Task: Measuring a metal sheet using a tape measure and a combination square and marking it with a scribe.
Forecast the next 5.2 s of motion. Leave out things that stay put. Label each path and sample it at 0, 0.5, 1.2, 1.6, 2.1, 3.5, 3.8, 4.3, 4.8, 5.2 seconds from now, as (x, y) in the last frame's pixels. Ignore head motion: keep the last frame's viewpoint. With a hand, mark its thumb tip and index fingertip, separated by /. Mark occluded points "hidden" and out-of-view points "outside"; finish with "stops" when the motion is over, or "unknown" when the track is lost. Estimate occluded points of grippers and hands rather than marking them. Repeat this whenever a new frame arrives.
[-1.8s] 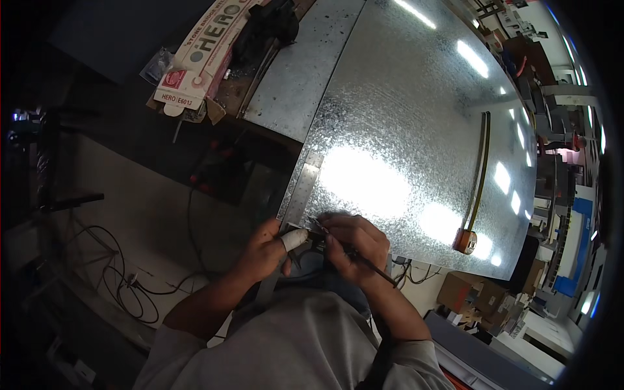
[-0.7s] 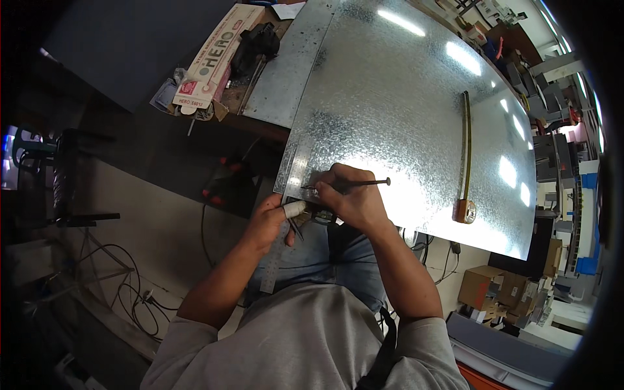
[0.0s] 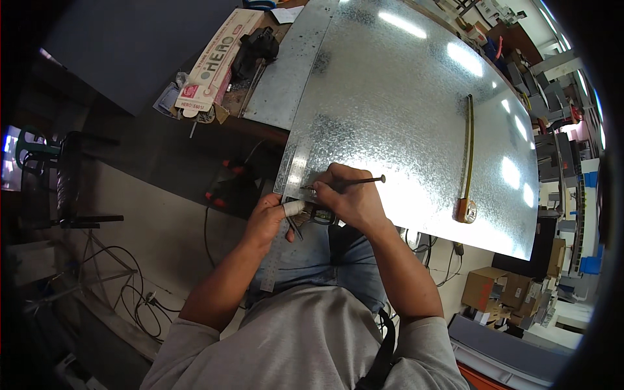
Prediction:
steel combination square: (287, 198) (287, 199) (286, 199) (284, 199) (285, 199) (252, 178) (346, 136) (391, 127) (396, 115) (396, 115)
nail-shaped metal scribe: (345, 183) (350, 184) (332, 162) (366, 146) (338, 172) (474, 214) (465, 213) (484, 227) (465, 186) (359, 141)
orange tape measure with yellow blade: (467, 210) (467, 210) (467, 210) (467, 210) (467, 210) (464, 214) (463, 208) (479, 218) (446, 176) (342, 159)
left hand: (298, 203)/(305, 201) (300, 203)/(305, 199) (301, 205)/(304, 198) (303, 205)/(305, 199) (302, 207)/(305, 201) (259, 191)/(262, 165) (315, 156)/(334, 128) (388, 136)/(403, 126) (280, 213)/(288, 172) (238, 246)/(252, 227)
right hand: (320, 187)/(323, 187) (322, 190)/(327, 191) (313, 188)/(314, 186) (338, 162)/(340, 165) (317, 190)/(319, 191) (465, 201)/(481, 195) (454, 203)/(472, 199) (475, 215)/(484, 215) (438, 193)/(448, 159) (355, 166)/(339, 143)

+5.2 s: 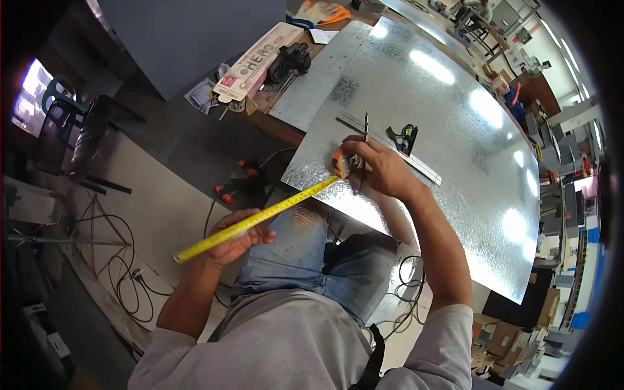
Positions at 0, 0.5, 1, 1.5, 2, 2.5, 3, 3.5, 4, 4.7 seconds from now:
nail-shaped metal scribe: (365, 151) (352, 128) (339, 122) (338, 115) (317, 117) (334, 136) (333, 133) (334, 133) (334, 133) (319, 118)
orange tape measure with yellow blade: (347, 163) (328, 138) (330, 138) (334, 136) (333, 142) (331, 143) (329, 143) (330, 143) (330, 143) (324, 199)
left hand: (238, 223)/(255, 208) (297, 221)/(305, 217) (311, 210)/(315, 216) (302, 209)/(318, 212) stops
right hand: (358, 175)/(347, 150) (353, 145)/(336, 121) (325, 148)/(327, 119) (321, 140)/(327, 117) (299, 129)/(296, 128) (334, 149)/(320, 134) (332, 149)/(319, 133) (333, 149)/(323, 133) (334, 149)/(322, 134) (303, 145)/(293, 141)

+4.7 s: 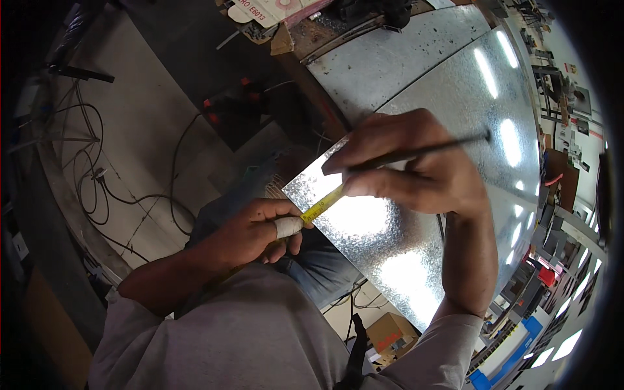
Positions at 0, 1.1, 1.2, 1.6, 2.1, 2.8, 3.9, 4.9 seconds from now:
nail-shaped metal scribe: (400, 155) (301, 142) (301, 142) (302, 141) (302, 141) (303, 147) (307, 151) (307, 138)
right hand: (348, 192)/(332, 164) (308, 182)/(311, 168) (308, 183)/(312, 168) (310, 183)/(313, 169) (310, 183)/(313, 169) (313, 185)/(315, 172) (317, 185)/(317, 174) (309, 176)/(315, 163)

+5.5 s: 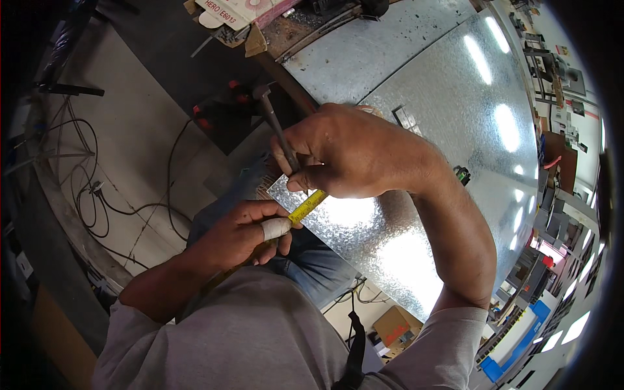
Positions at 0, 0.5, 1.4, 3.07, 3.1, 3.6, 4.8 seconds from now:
steel combination square: (458, 175) (458, 175) hidden (408, 204) (398, 202) (270, 156) (291, 227)
nail-shaped metal scribe: (282, 140) (280, 140) hidden (413, 238) (409, 241) (322, 205) (352, 301)
orange tape measure with yellow blade: (310, 203) (309, 203) (354, 116) (481, 270) stops
left hand: (284, 225)/(297, 230) (284, 224)/(297, 231) (282, 221)/(295, 225) (217, 188)/(231, 178) (214, 180)/(228, 168) (278, 115)/(294, 111) (298, 189)/(305, 177)
right hand: (291, 181)/(292, 170) (291, 183)/(294, 169) (381, 107)/(378, 91) (408, 227)/(423, 231) (399, 227)/(416, 231) (305, 196)/(326, 189) (347, 284)/(354, 273)

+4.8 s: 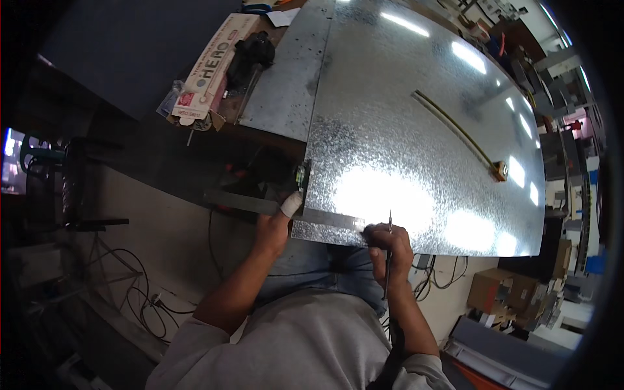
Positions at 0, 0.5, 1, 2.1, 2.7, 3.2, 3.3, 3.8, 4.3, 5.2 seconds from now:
steel combination square: (291, 207) (281, 203) (281, 198) (283, 208) (283, 208) (280, 205) stops
nail-shaped metal scribe: (388, 255) (391, 253) (364, 278) (353, 262) (350, 262) (352, 259) (352, 258) (352, 259) (329, 253) (335, 249)
left hand: (296, 194)/(298, 186) (284, 185)/(286, 180) (295, 187)/(296, 182) (302, 198)/(297, 189) (301, 198)/(298, 190) (299, 197)/(299, 189) stops
right hand: (373, 243)/(376, 233) (376, 238)/(377, 229) (352, 257)/(354, 240) (339, 250)/(339, 243) (338, 250)/(337, 243) (336, 245)/(337, 240) (336, 245)/(337, 240) (334, 246)/(334, 237) (314, 241)/(313, 233) (316, 238)/(316, 231)

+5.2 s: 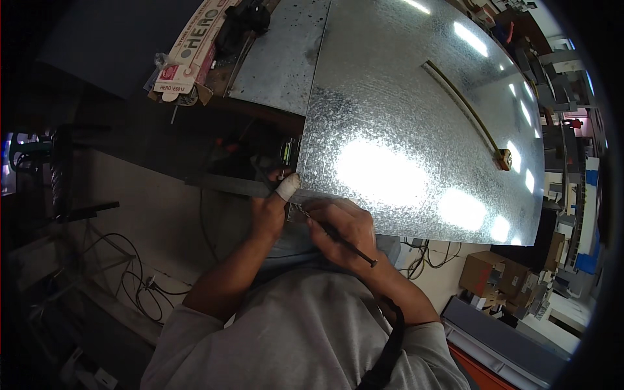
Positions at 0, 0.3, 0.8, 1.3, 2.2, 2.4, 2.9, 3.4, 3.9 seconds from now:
steel combination square: (272, 188) (271, 188) (271, 187) (270, 187) (270, 187) (272, 186) (271, 186) (269, 186) (235, 171)
nail-shaped metal scribe: (335, 235) (330, 237) (383, 245) (335, 235) (345, 242) (335, 231) (330, 234) (370, 233) (438, 237)
left hand: (292, 178)/(295, 172) (291, 178)/(293, 173) (292, 178)/(292, 173) (290, 175)/(291, 173) (290, 177)/(292, 174) (290, 177)/(292, 175) (291, 177)/(292, 175) (287, 178)/(287, 172) (221, 151)/(245, 142)
right hand: (315, 222)/(314, 215) (311, 222)/(313, 217) (353, 228)/(351, 220) (313, 222)/(314, 214) (326, 226)/(322, 216) (314, 218)/(313, 210) (311, 220)/(312, 215) (348, 222)/(347, 214) (435, 223)/(428, 203)

